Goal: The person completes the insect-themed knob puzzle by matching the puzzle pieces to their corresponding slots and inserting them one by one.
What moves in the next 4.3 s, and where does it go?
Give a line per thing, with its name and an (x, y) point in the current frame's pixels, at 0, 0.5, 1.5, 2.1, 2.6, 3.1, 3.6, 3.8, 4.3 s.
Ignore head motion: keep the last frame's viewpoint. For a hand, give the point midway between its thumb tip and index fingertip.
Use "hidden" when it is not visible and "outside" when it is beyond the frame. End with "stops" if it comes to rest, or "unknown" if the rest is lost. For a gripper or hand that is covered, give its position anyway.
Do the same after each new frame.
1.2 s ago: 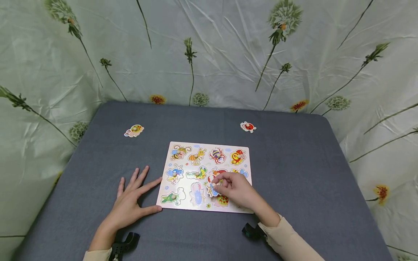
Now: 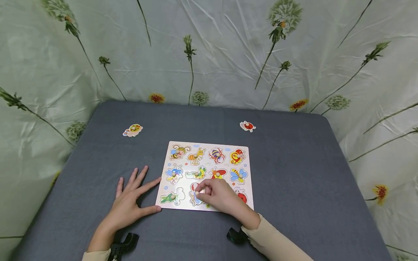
right hand: (194, 196) (194, 196) (186, 186) (161, 157) (142, 141) (127, 135) (131, 128) stops

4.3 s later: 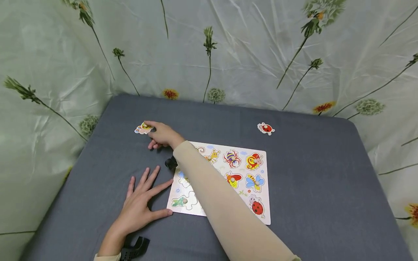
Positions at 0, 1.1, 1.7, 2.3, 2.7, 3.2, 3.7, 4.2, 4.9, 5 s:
pink and yellow snail puzzle piece: (144, 128) (144, 141) (149, 137) (169, 136) (177, 138) (190, 145) (208, 155) (217, 166) (231, 190) (234, 194)
right hand: (142, 128) (141, 140) (147, 135) (167, 134) (176, 137) (189, 145) (208, 155) (218, 169) (231, 193) (232, 197)

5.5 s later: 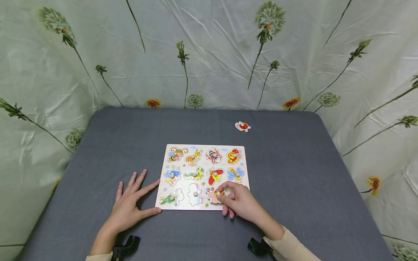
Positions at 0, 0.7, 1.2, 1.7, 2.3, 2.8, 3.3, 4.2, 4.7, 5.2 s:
right hand: (214, 198) (215, 201) (216, 201) (216, 199) (240, 165) (247, 147) (249, 132) (242, 125) stops

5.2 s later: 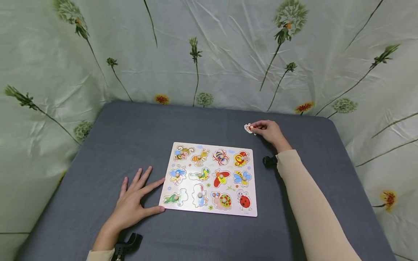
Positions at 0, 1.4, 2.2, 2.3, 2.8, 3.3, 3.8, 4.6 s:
red ladybug puzzle piece: (251, 128) (252, 130) (257, 147) (257, 153) (257, 170) (252, 183) (250, 192) (245, 200)
right hand: (250, 128) (252, 130) (257, 148) (257, 153) (256, 171) (251, 184) (248, 192) (243, 200)

